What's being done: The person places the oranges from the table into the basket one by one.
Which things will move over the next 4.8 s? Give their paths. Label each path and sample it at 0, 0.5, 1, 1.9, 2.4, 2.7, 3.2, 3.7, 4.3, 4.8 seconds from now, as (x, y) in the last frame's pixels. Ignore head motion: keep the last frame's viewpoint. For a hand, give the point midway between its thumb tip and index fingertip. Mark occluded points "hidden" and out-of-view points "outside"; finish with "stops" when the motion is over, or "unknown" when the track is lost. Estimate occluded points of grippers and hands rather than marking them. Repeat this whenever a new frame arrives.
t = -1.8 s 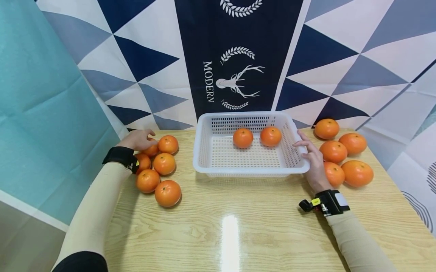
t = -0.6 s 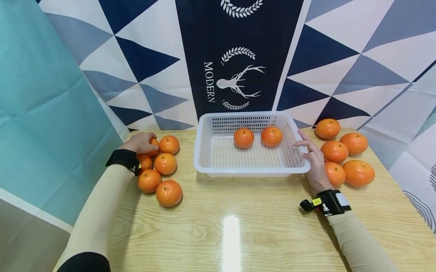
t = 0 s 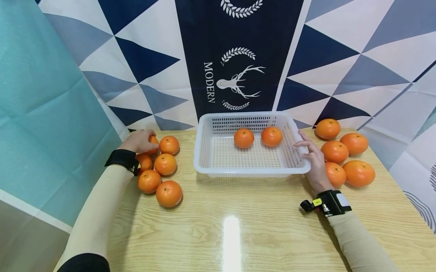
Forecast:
orange: (149, 145) (149, 137) (154, 128) (171, 122) (190, 116) (202, 114) (211, 116) (215, 121) (218, 126) (218, 132)
left hand: (163, 141) (163, 135) (166, 128) (183, 120) (202, 115) (213, 112) (224, 114) (227, 118) (231, 124) (231, 132)

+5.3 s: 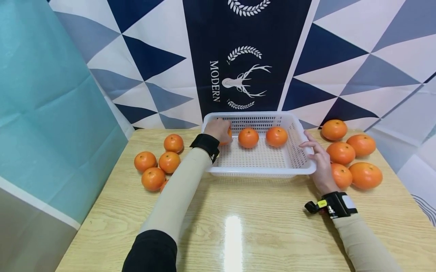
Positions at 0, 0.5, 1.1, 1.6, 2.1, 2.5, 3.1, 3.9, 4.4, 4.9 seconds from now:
left hand: (236, 135) (237, 138) (238, 137) (240, 133) (241, 122) (239, 120) (212, 115) (181, 126) (181, 135) (183, 140)

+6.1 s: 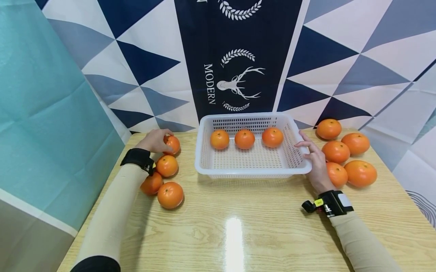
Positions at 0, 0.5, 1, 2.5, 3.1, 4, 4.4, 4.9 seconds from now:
orange: (170, 145) (169, 134) (174, 127) (213, 129) (221, 129) (230, 135) (230, 142) (230, 147)
left hand: (180, 142) (179, 132) (183, 124) (223, 128) (231, 129) (241, 134) (239, 141) (239, 145)

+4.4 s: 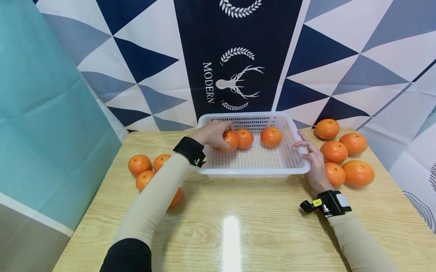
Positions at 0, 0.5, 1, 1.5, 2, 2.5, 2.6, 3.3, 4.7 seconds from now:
orange: (228, 141) (228, 147) (228, 151) stops
left hand: (238, 140) (238, 145) (238, 150) (239, 150) (240, 150) (239, 142) (239, 140) (230, 131) (180, 144)

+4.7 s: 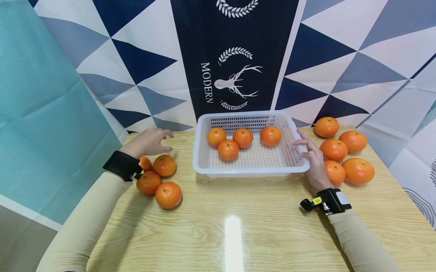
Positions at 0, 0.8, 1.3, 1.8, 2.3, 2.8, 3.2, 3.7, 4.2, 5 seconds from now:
orange: (164, 165) (164, 165) (165, 166) (165, 166) (167, 163) (171, 148) (178, 144) (188, 142) (204, 139) (213, 154)
left hand: (180, 144) (181, 157) (180, 160) (178, 162) (181, 159) (184, 144) (192, 141) (201, 139) (216, 136) (224, 152)

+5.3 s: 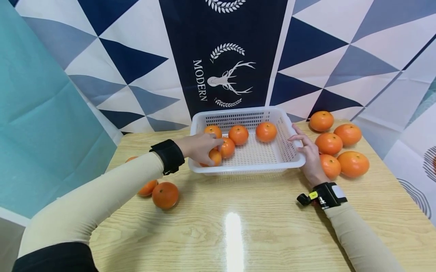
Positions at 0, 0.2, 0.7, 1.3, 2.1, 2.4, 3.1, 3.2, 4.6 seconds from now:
left hand: (224, 157) (224, 160) (224, 163) (225, 161) (224, 145) (214, 138) (176, 135) (172, 136) (145, 155)

